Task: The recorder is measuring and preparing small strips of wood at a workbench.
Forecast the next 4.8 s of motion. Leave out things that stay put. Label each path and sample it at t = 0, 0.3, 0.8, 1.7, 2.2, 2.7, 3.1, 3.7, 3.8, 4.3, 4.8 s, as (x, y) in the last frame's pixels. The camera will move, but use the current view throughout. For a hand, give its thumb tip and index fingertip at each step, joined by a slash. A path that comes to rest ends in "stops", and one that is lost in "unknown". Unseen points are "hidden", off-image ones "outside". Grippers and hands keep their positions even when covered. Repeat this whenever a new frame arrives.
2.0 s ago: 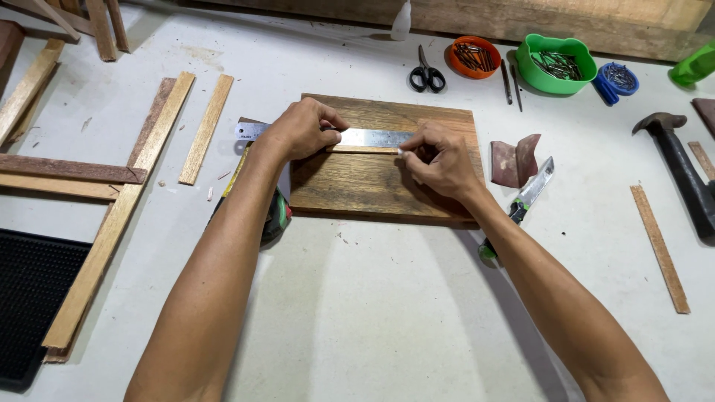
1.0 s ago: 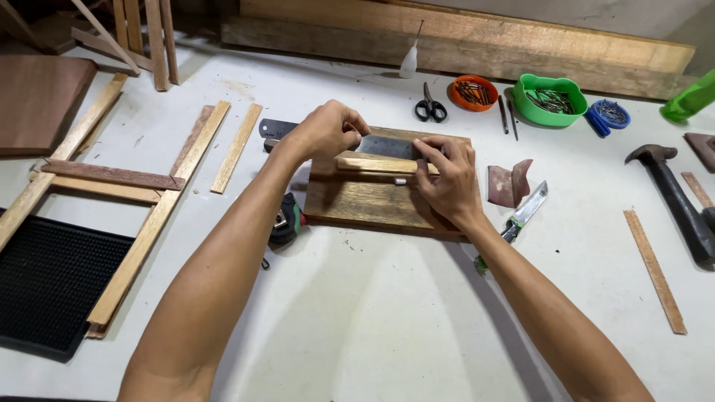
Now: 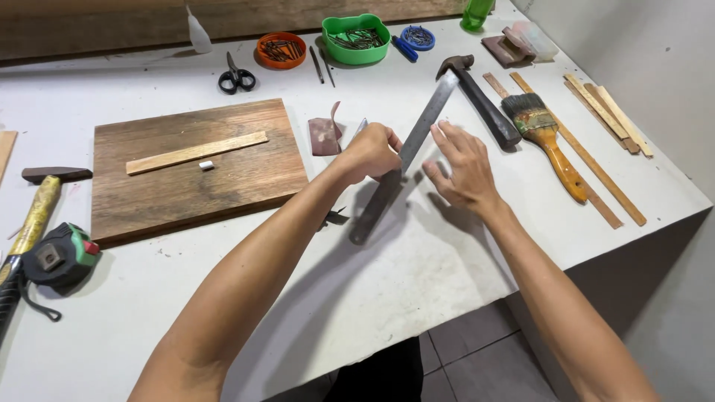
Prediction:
steel ruler: (407, 154) (397, 176) (398, 176) (403, 168) stops
pale yellow wood strip: (198, 152) (198, 152) (198, 152) (198, 152) (209, 156) (209, 159) (211, 158) (211, 157) (211, 157) (208, 146) (82, 206)
small white chalk piece: (206, 164) (206, 164) (206, 164) (206, 164) (206, 171) (198, 159) (203, 158) (196, 143) (204, 163) (214, 174) (214, 174)
left hand: (398, 163)/(401, 156) (395, 174)/(393, 166) (397, 176)/(385, 173) (212, 181)/(200, 176) (207, 175)/(200, 171) (191, 155)/(187, 163) (199, 155)/(186, 165) (189, 145)/(186, 147) (193, 165)/(189, 164) (190, 153)/(185, 142) (60, 234)/(42, 224)
right hand: (426, 164)/(434, 127) (405, 187)/(415, 143) (406, 182)/(410, 151) (231, 175)/(235, 168) (215, 164)/(216, 160) (211, 159)/(212, 156) (211, 160)/(212, 157) (215, 157)/(213, 154) (215, 157)/(216, 151) (213, 155)/(209, 139) (88, 200)/(68, 189)

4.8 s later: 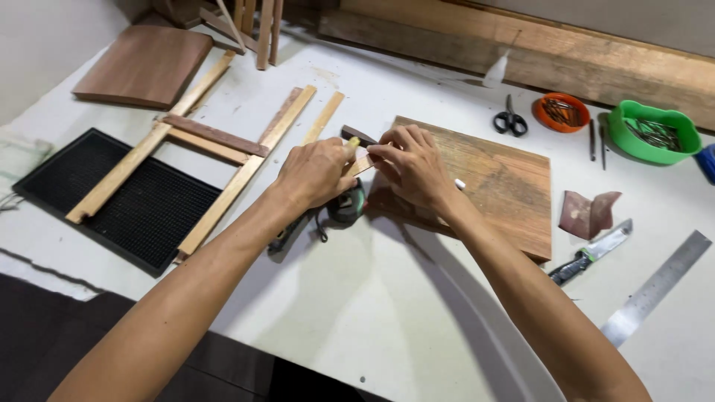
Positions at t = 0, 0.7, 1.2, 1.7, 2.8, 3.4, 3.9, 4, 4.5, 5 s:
left hand: (352, 180)/(345, 167) (299, 149)/(281, 141) (297, 131)/(290, 127) (301, 139)/(291, 130) (299, 136)/(290, 129) (306, 132)/(298, 130) (275, 156)/(258, 158) (271, 158)/(255, 161) (254, 174)/(245, 157) (217, 74)/(206, 66)
right hand: (378, 165)/(372, 151) (306, 148)/(305, 123) (308, 144)/(314, 109) (313, 144)/(313, 110) (313, 140)/(316, 107) (318, 137)/(320, 130) (307, 147)/(314, 148) (302, 152)/(310, 150) (294, 161)/(295, 140) (258, 64)/(258, 48)

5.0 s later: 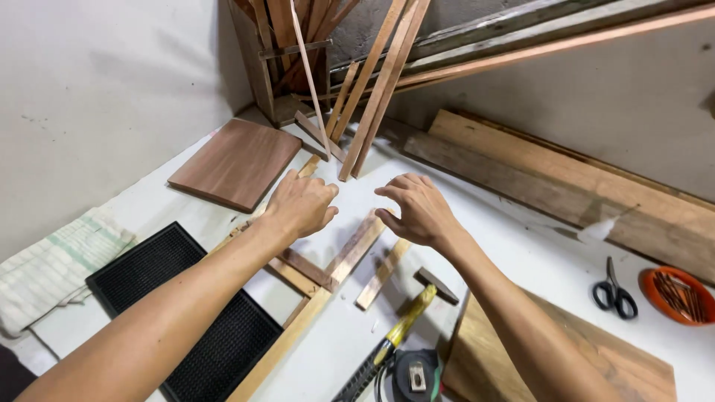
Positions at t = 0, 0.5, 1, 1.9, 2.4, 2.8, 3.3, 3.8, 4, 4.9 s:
pinkish-brown wood strip: (320, 135) (320, 135) (331, 142) (352, 133) (385, 150) (414, 178) (494, 263) outside outside outside
left hand: (334, 213)/(325, 202) (334, 170)/(331, 166) (333, 151)/(332, 149) (338, 142)/(340, 140) (362, 143)/(362, 136) (386, 172)/(376, 170) (455, 274)/(456, 259) outside outside outside
right hand: (377, 213)/(379, 193) (363, 165)/(363, 151) (360, 160)/(363, 160) (364, 137)/(372, 138) (407, 145)/(414, 145) (442, 176)/(457, 173) (532, 293)/(562, 281) outside outside outside

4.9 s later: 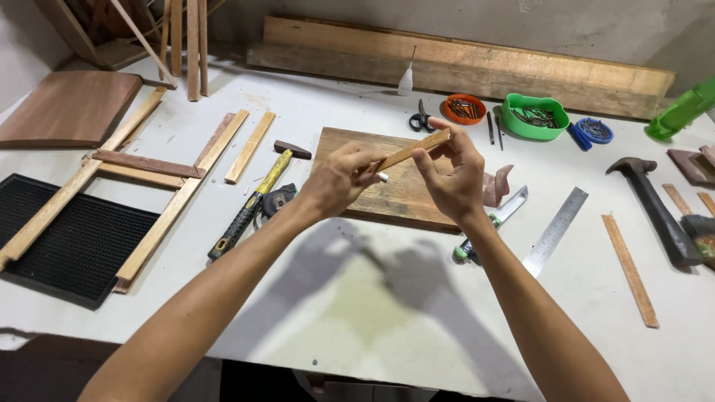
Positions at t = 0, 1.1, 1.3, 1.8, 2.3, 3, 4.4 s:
pinkish-brown wood strip: (403, 154) (366, 176) (365, 179) (362, 176) stops
knife with black and green handle: (492, 222) (492, 222) (492, 222) (492, 222) (492, 222) (488, 213) (348, 179)
left hand: (381, 175)/(386, 161) (368, 177)/(362, 165) (367, 183)/(356, 177) (359, 185)/(353, 187) (392, 197)/(384, 187) (491, 222)/(470, 211) (352, 188)/(340, 183)
right hand: (414, 152)/(430, 121) (379, 178)/(382, 170) (379, 177)/(383, 174) (372, 184)/(372, 175) (415, 192)/(415, 179) (512, 209)/(512, 204) (368, 174)/(373, 163)

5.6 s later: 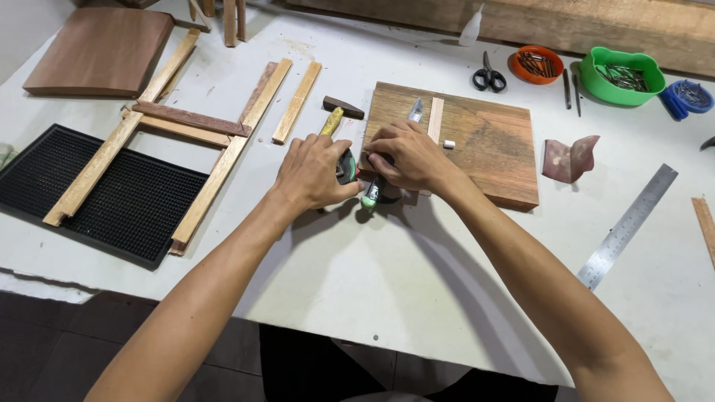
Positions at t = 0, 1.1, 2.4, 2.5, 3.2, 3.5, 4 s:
knife with black and green handle: (392, 154) (442, 151) (442, 151) (442, 151) (442, 151) (442, 151) (431, 147)
black and green tape measure: (341, 168) (505, 162) (568, 219) (576, 223) stops
left hand: (357, 191)/(343, 147) (537, 173)/(522, 152) (538, 205)/(529, 194) (510, 191)/(500, 183) (441, 167)/(430, 167) (442, 168)/(434, 165) (420, 167)/(412, 153)
right hand: (372, 159)/(368, 152) (524, 162)/(519, 157) (566, 199)/(566, 195) (535, 193)/(537, 187) (454, 172)/(458, 167) (449, 176)/(454, 163) (421, 202)/(439, 181)

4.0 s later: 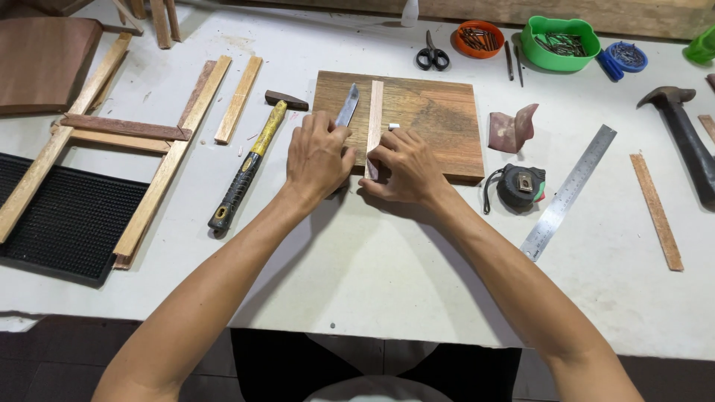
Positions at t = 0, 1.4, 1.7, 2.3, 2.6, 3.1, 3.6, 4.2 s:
pinkish-brown wood strip: (374, 128) (385, 144) (358, 142) stops
knife with black and green handle: (340, 130) (275, 134) (246, 146) (242, 138) (240, 138) (240, 136) stops
left hand: (353, 151)/(343, 138) (287, 146)/(288, 131) (282, 158)/(277, 146) (281, 155)/(277, 137) (280, 156)/(280, 140) (280, 156)/(281, 136) (283, 154)/(278, 135) (281, 150)/(281, 129)
right hand: (361, 185)/(376, 163) (348, 137)/(349, 127) (310, 137)/(309, 131) (298, 134)/(306, 132) (296, 134)/(308, 135) (297, 132)/(308, 134) (294, 131)/(301, 127) (296, 135)/(302, 132)

